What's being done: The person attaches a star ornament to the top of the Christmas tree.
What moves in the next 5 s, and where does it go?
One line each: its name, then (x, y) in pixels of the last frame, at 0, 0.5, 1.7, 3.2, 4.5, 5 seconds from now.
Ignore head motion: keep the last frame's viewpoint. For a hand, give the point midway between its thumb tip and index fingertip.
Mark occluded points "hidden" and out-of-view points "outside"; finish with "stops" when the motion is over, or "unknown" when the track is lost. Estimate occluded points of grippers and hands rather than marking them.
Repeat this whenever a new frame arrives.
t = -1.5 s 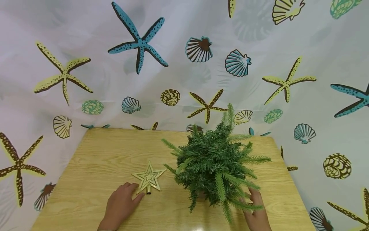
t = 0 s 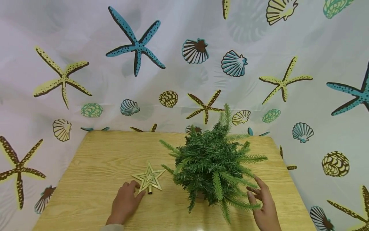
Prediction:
gold star tree topper: (150, 178) (151, 178) (150, 182) (135, 157) (131, 144) (130, 138)
left hand: (138, 182) (136, 183) (136, 186) (132, 169) (127, 158) (125, 155)
right hand: (234, 174) (237, 174) (234, 173) (238, 174) (242, 169) (240, 168)

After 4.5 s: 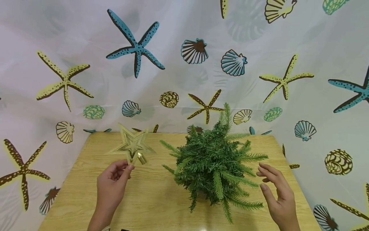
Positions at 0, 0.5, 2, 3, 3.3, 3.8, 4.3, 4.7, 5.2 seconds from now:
gold star tree topper: (133, 145) (131, 139) (142, 123) (167, 124) (176, 123) (196, 121) (204, 122) (211, 121) (215, 123)
left hand: (129, 158) (127, 155) (138, 142) (162, 141) (170, 140) (184, 139) (190, 139) (194, 138) (197, 140)
right hand: (243, 168) (241, 167) (243, 164) (239, 160) (236, 160) (234, 158) (232, 156) (229, 155) (225, 152)

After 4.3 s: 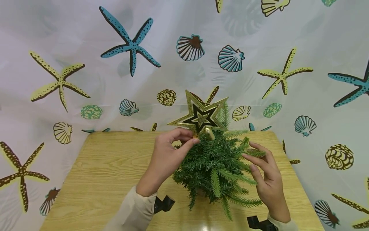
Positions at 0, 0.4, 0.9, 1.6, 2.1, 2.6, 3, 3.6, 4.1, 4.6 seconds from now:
gold star tree topper: (201, 119) (208, 118) (212, 120) (217, 121) (217, 121) (221, 123) (224, 125) (227, 127) (229, 131) (226, 128)
left hand: (187, 137) (192, 136) (195, 137) (200, 138) stops
right hand: (231, 153) (228, 153) (224, 149) (218, 145) (215, 147) stops

